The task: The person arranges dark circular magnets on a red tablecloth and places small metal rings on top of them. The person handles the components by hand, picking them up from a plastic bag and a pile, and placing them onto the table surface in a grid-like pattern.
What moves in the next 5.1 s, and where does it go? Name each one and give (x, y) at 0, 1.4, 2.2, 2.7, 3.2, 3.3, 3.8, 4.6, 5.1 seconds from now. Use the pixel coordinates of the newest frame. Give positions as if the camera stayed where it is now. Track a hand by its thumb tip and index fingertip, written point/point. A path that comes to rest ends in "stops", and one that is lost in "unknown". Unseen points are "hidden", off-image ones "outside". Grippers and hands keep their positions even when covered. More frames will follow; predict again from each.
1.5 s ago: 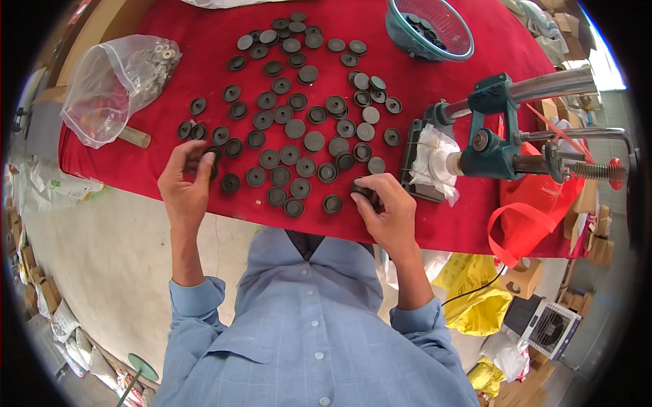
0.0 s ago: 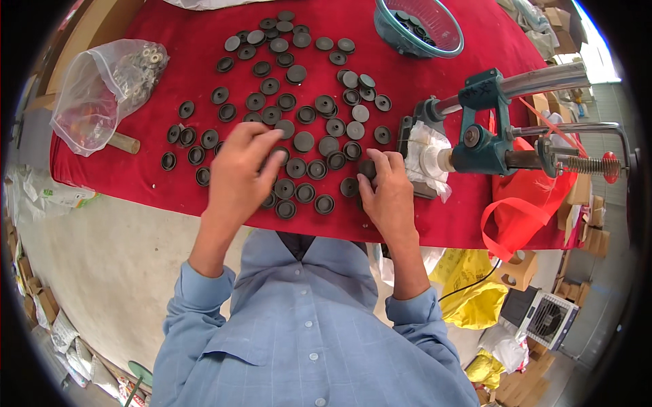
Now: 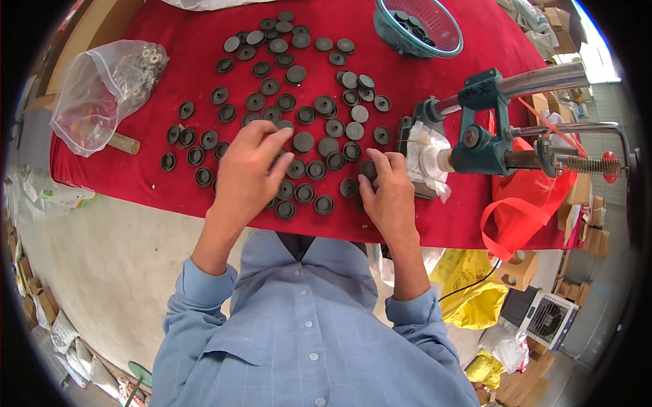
dark round magnet: (303, 141) (303, 141) (282, 132) (281, 139) (301, 149) stops
dark round magnet: (296, 73) (296, 73) (296, 73) (296, 73) (296, 73) (296, 73) (329, 62) hidden hidden
left hand: (278, 153)/(279, 130) (229, 136)/(222, 124) (229, 140)/(226, 127) (223, 137)/(218, 120) (203, 101)/(200, 87) (202, 102)/(199, 89) (224, 67)/(223, 42) (207, 62)/(201, 52) (252, 58)/(256, 36)
right hand: (363, 179)/(369, 157) (331, 151)/(334, 141) (289, 142)/(291, 125) (289, 140)/(292, 125) (312, 97)/(310, 81) (305, 92)/(304, 74) (313, 64)/(315, 58) (274, 39)/(272, 28) (301, 26)/(300, 13)

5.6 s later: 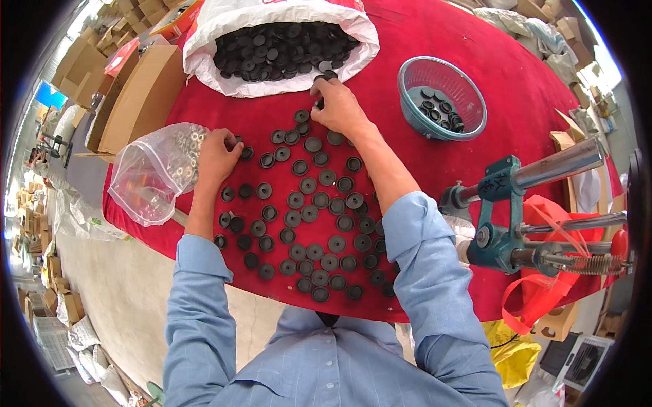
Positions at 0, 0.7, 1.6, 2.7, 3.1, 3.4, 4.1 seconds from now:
left hand: (239, 144)/(232, 137) (312, 144)/(312, 128) (343, 141)/(345, 128) (316, 149)/(315, 133) (273, 119)/(268, 110) (265, 128)/(272, 121) (377, 182)/(383, 163)
right hand: (317, 110)/(316, 99) (356, 133)/(359, 116) (372, 120)/(372, 111) (398, 147)/(399, 141) (380, 131)/(382, 121) (377, 121)/(374, 110) (395, 178)/(396, 160)

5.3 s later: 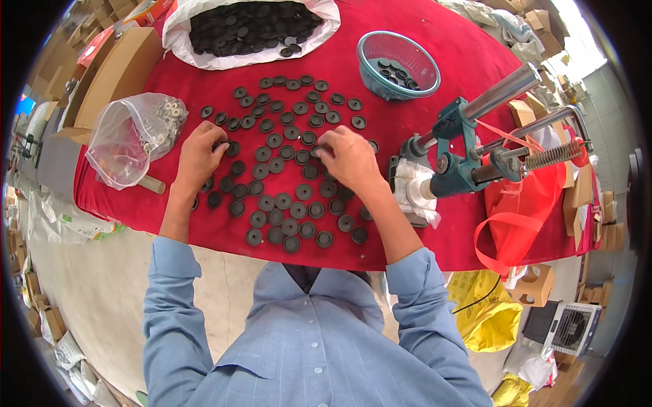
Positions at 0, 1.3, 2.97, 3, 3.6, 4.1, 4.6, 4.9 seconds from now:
handful of dark round magnets: hidden hidden hidden hidden hidden hidden (206, 184) (202, 199)
left hand: (226, 146)/(223, 139) (205, 223)/(204, 218) (296, 254)/(267, 212) (303, 255)/(276, 211) (295, 236)/(268, 195) (208, 203)/(192, 179) (209, 190)/(206, 173) (201, 198)/(199, 180)
right hand: (322, 152)/(324, 142) (353, 168)/(353, 151) (351, 239)/(377, 205) (347, 237)/(375, 203) (353, 184)/(377, 156) (353, 169)/(370, 142) (364, 203)/(366, 182) (341, 233)/(338, 216)

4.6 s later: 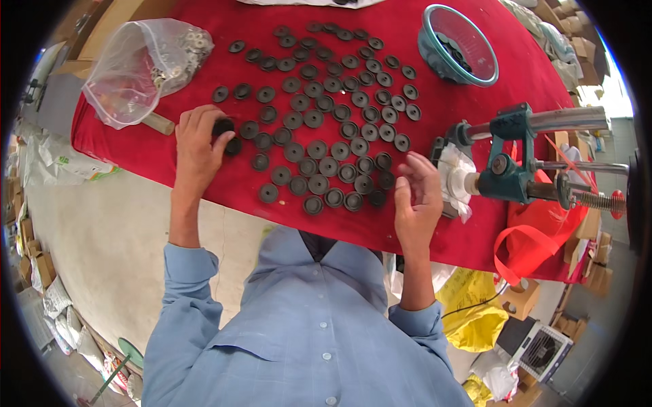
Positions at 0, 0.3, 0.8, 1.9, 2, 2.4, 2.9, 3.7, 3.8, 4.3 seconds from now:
handful of dark round magnets: (223, 128) (217, 146) (229, 149) (294, 186) (294, 190) (277, 207) (299, 206) (264, 186) (269, 176) (301, 167)
handful of dark round magnets: hidden (379, 211) (339, 201) (373, 210) (391, 209) (401, 213) (382, 206) (407, 164) (397, 164) (384, 168)
left hand: (226, 135)/(225, 115) (215, 144)/(216, 123) (236, 154)/(230, 136) (297, 195)/(294, 175) (296, 194)/(295, 176) (278, 186)/(289, 177) (312, 208)/(302, 195) (281, 174)/(275, 179) (293, 171)/(287, 169) (299, 175)/(304, 157)
right hand: (401, 180)/(409, 158) (370, 207)/(372, 189) (333, 206)/(340, 187) (357, 214)/(369, 204) (377, 213)/(388, 206) (405, 202)/(400, 194) (370, 205)/(381, 190) (389, 157)/(392, 149) (382, 161)/(389, 147) (369, 170)/(378, 156)

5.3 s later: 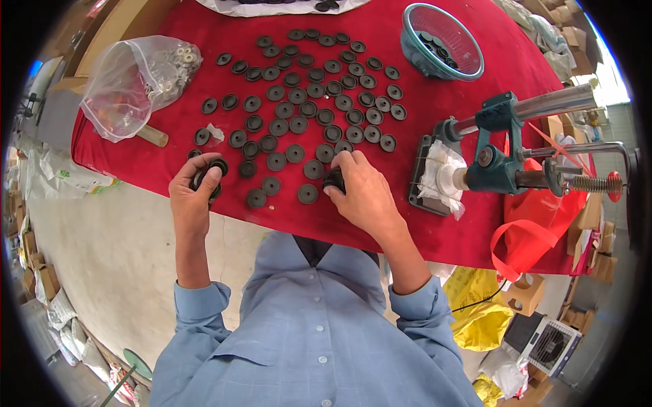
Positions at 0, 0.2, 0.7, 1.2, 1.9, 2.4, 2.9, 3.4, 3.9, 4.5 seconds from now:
handful of dark round magnets: (209, 177) (212, 180) (355, 21) hidden hidden hidden hidden hidden hidden hidden
handful of dark round magnets: (335, 181) (333, 182) (450, 41) (440, 40) (440, 40) hidden hidden hidden hidden hidden
handful of dark round magnets: hidden hidden hidden hidden hidden (342, 40) (299, 11) (307, 29) (269, 36) (289, 49)
handful of dark round magnets: hidden hidden hidden hidden hidden (369, 68) (379, 44) (350, 58) (354, 48) (297, 63)
left hand: (220, 167)/(218, 156) (222, 170)/(221, 160) (371, 21)/(374, 14) outside/(421, 3) (320, 20)/(319, 26) (344, 49)/(345, 38) (313, 1)/(315, 2) (312, 41)/(311, 32) (281, 27)/(284, 28) (291, 58)/(287, 49)
right hand: (330, 189)/(338, 167) (330, 193)/(340, 171) (442, 34)/(456, 29) (427, 63)/(424, 58) (379, 67)/(386, 58) (365, 73)/(373, 61) (383, 33)/(375, 35) (343, 62)/(346, 52) (332, 56)/(338, 47) (293, 70)/(303, 57)

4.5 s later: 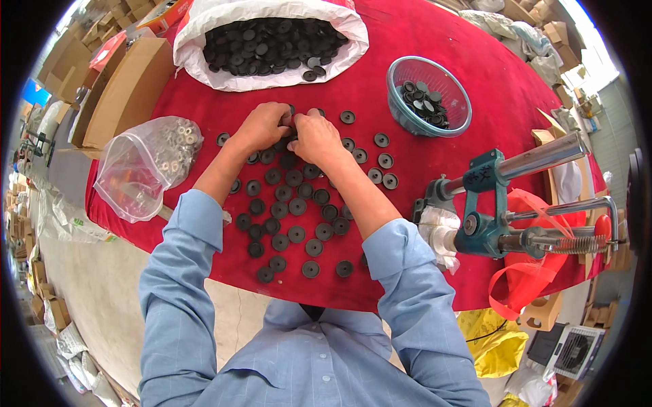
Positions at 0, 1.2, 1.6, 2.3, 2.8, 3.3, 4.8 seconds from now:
handful of dark round magnets: (285, 122) (285, 135) (353, 56) hidden hidden hidden hidden
handful of dark round magnets: (293, 135) (323, 128) (420, 94) hidden hidden hidden hidden
handful of dark round magnets: hidden hidden hidden hidden (288, 155) (201, 112) (235, 178)
handful of dark round magnets: hidden hidden hidden (341, 148) (340, 154) (326, 164) (272, 181)
left hand: (287, 131)/(283, 122) (285, 144)/(287, 133) (364, 60)/(366, 59) (318, 80)/(320, 80) (292, 162)/(296, 145) (205, 99)/(210, 95) (242, 181)/(233, 170)
right hand: (291, 144)/(299, 129) (318, 134)/(320, 121) (426, 79)/(436, 69) (348, 155)/(343, 143) (333, 161)/(338, 145) (326, 168)/(330, 153) (263, 184)/(260, 176)

